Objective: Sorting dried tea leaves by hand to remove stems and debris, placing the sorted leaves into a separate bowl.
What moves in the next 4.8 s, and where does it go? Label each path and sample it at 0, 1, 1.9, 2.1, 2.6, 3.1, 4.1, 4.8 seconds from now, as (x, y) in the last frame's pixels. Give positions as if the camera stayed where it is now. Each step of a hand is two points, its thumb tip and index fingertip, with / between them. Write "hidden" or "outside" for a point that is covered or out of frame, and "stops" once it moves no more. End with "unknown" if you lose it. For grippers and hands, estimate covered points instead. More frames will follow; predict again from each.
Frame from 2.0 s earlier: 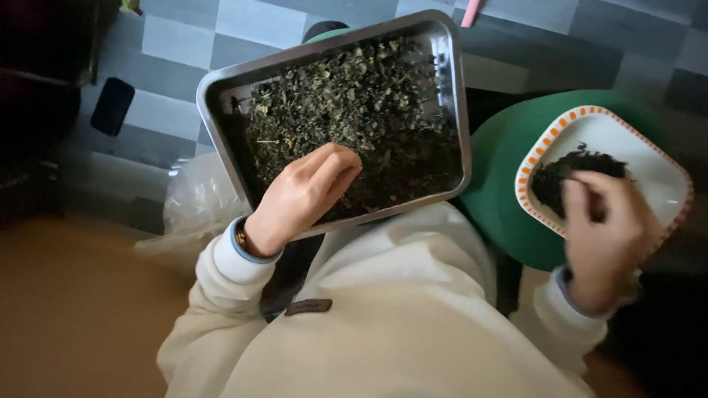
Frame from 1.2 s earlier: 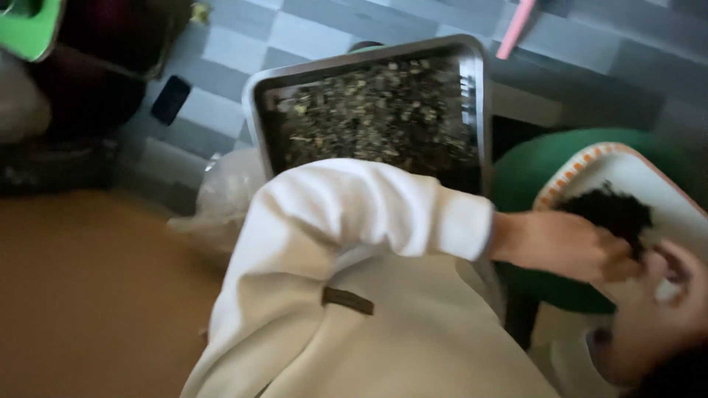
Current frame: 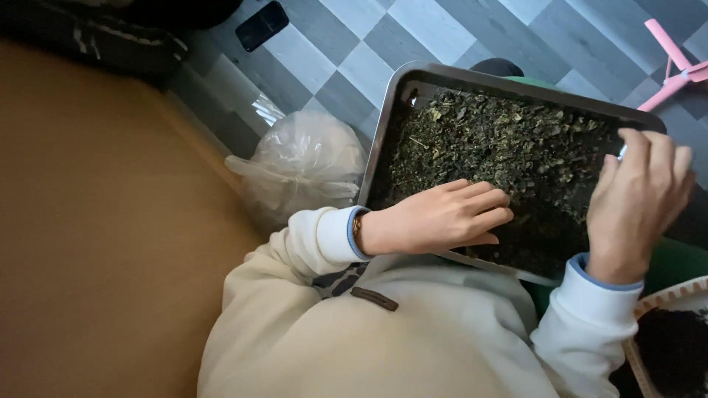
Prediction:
left hand: (499, 241)/(501, 219) (512, 264)/(514, 242) (513, 265)/(520, 249) (514, 266)/(522, 249) (518, 266)/(523, 250) (519, 267)/(525, 251) (510, 254)/(528, 231) (510, 254)/(526, 230)
right hand: (612, 162)/(623, 135) (596, 144)/(604, 135) (602, 154)/(623, 139) (600, 155)/(622, 144) (600, 160)/(626, 153) (607, 172)/(628, 179) (564, 162)/(574, 145) (552, 143)/(556, 140)

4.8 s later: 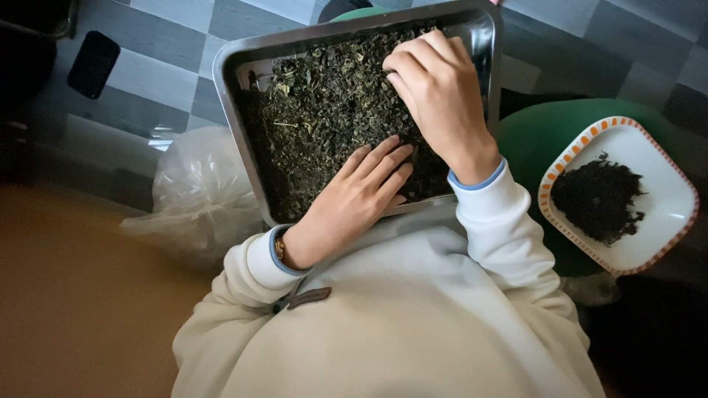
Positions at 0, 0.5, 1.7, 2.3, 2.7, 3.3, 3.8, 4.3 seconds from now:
dark tea leaf piece: hidden hidden hidden hidden hidden (355, 98) (343, 105) (337, 150)
left hand: (406, 195)/(409, 166) (407, 196)/(409, 167) (305, 155)/(289, 119) (433, 94)/(421, 99) (358, 114)/(357, 98) (350, 98)/(352, 88) (321, 114)/(318, 104) (335, 158)/(335, 151)
right hand: (391, 70)/(389, 67) (406, 73)/(414, 65) (358, 105)/(364, 118) (412, 83)/(412, 99) (382, 111)/(377, 105) (363, 98)/(353, 92) (361, 102)/(348, 101) (338, 147)/(334, 140)

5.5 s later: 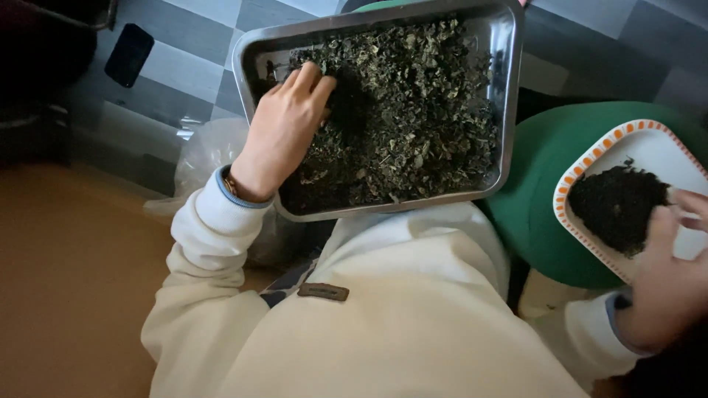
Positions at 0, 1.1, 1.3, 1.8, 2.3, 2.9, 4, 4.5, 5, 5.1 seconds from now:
thin dark tea stem: hidden hidden hidden hidden hidden hidden (439, 173) (424, 173) (442, 177) (507, 173)
left hand: (317, 106)/(326, 85) (398, 192)/(403, 139) (367, 155)/(388, 124) (369, 146)/(372, 113) (359, 141)/(365, 113) (358, 130)/(355, 120) (408, 165)/(406, 166) (419, 170)/(423, 169) (436, 185)/(422, 176) (437, 188)/(419, 175)
right hand: (660, 212)/(662, 196) (425, 109)/(421, 91) (450, 137)/(453, 130) (435, 159)/(442, 134) (418, 124)/(429, 103) (433, 162)/(442, 164) (439, 167)/(442, 169) (426, 174)/(425, 166) (454, 177)/(456, 172) (522, 172)/(526, 173)

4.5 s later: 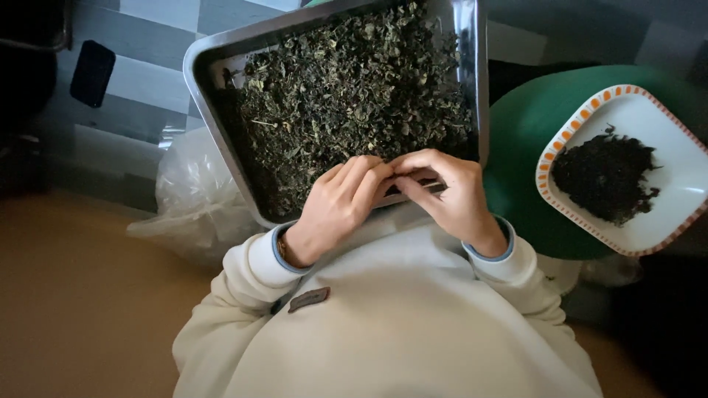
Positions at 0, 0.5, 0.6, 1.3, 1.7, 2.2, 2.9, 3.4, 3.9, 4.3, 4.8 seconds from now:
thin dark tea stem: (394, 175) (412, 178) (479, 166) hidden hidden hidden hidden hidden hidden hidden hidden
dark tea stem: hidden hidden hidden hidden hidden hidden hidden (428, 110) (401, 109) (400, 108) (484, 132)
left hand: (388, 173)/(392, 171) (406, 187)/(391, 179) (409, 189)/(389, 178) (398, 183)/(402, 164) (385, 179)/(397, 165) (389, 183)/(399, 169) (392, 178)/(398, 165) stops
right hand: (397, 175)/(395, 168) (425, 176)/(426, 171) (494, 163)/(498, 164) (529, 143)/(528, 133) (459, 127)/(435, 93) (450, 111)/(437, 99) (420, 118)/(399, 88) (424, 114)/(402, 93) (403, 111)/(400, 100) (404, 107)/(404, 102) (492, 132)/(495, 128)

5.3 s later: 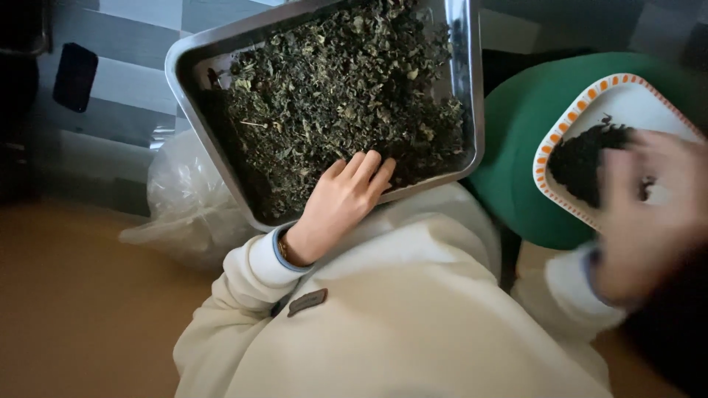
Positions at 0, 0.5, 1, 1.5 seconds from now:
small dried tea leaf: hidden (394, 121) (404, 118) (411, 122)
right hand: (616, 147)/(624, 143) (398, 120)/(392, 112) (408, 113)/(405, 112) (417, 115)/(412, 116)

